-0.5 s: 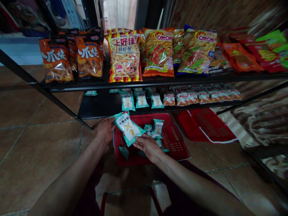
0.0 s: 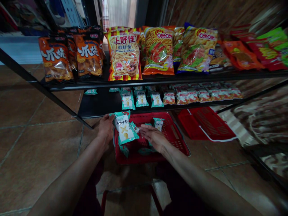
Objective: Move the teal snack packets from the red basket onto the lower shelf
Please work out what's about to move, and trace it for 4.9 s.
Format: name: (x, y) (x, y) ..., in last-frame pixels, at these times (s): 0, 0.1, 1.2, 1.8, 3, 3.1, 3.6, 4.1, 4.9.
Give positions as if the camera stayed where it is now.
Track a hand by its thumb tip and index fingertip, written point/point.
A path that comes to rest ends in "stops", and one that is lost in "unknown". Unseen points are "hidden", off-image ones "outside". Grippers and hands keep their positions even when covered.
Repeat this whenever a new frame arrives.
teal and white snack packet: (126, 129) (126, 129) (139, 127) (138, 126) (139, 130) (140, 130) (139, 130) (134, 122) (136, 125)
right hand: (141, 133)/(141, 127) (143, 128)/(143, 124) (150, 119)/(151, 119) (149, 119)/(150, 118) (149, 116)/(149, 116) (150, 115)/(149, 115) (149, 116)/(150, 113) (145, 123)/(143, 122) (141, 128)/(145, 128)

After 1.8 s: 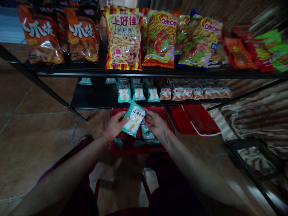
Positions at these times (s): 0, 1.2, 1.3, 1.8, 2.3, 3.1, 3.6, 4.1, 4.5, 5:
teal and white snack packet: (134, 119) (135, 122) (136, 122) (135, 122) (131, 114) (132, 117) (130, 116) (128, 115) (128, 112) (131, 112)
left hand: (131, 118)/(131, 114) (131, 121)/(131, 118) (132, 122)/(131, 119) (132, 121)/(130, 119) (129, 115)/(126, 114) (126, 119)/(126, 117) (125, 117)/(123, 116) (124, 115)/(120, 116) (125, 113)/(121, 114) (124, 111)/(121, 109)
right hand: (146, 112)/(147, 111) (146, 108)/(146, 109) (147, 107)/(146, 108) (147, 109)/(147, 105) (142, 115)/(140, 114) (137, 120)/(142, 121) (137, 121)/(140, 122) (136, 120)/(140, 122) (137, 120)/(140, 120) (137, 119)/(138, 115)

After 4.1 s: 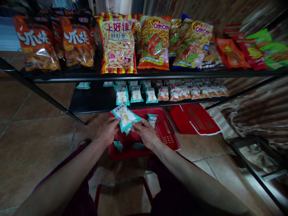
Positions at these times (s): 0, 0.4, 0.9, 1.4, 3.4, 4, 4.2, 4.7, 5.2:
teal and white snack packet: (126, 118) (125, 115) (128, 114) (123, 115) (119, 121) (126, 128) (128, 128) (119, 123) (120, 123)
left hand: (122, 118)/(118, 119) (122, 117)/(119, 117) (120, 114)/(118, 112) (112, 108)/(117, 110) unknown
right hand: (133, 123)/(137, 124) (134, 123)/(137, 122) (134, 122)/(135, 117) (130, 130)/(124, 128) (132, 119)/(130, 118) (132, 119)/(131, 120) (133, 118)/(132, 121) (130, 126)/(130, 127) (131, 127)/(133, 124)

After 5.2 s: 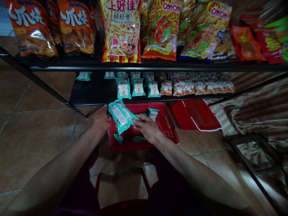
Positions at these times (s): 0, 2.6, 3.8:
right hand: (132, 120)/(134, 118) (131, 127)/(128, 128) (135, 119)/(140, 123)

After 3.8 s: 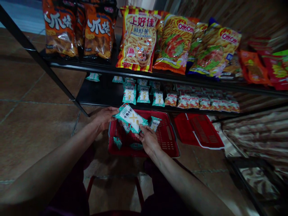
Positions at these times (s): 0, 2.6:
teal and white snack packet: (131, 118) (117, 85)
left hand: (121, 110)/(119, 111) (116, 80)/(116, 78)
right hand: (139, 124)/(144, 129) (116, 93)/(118, 86)

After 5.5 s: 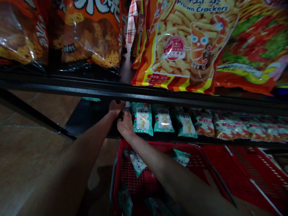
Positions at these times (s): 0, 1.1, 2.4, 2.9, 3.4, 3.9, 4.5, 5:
teal and white snack packet: (137, 163) (137, 163) (137, 163) (137, 163) (138, 164) (162, 196) (167, 192) outside
left hand: (124, 102)/(122, 101) (138, 114)/(134, 111) outside unknown
right hand: (121, 118)/(122, 109) (156, 110)/(153, 107) (146, 200)/(144, 200) unknown

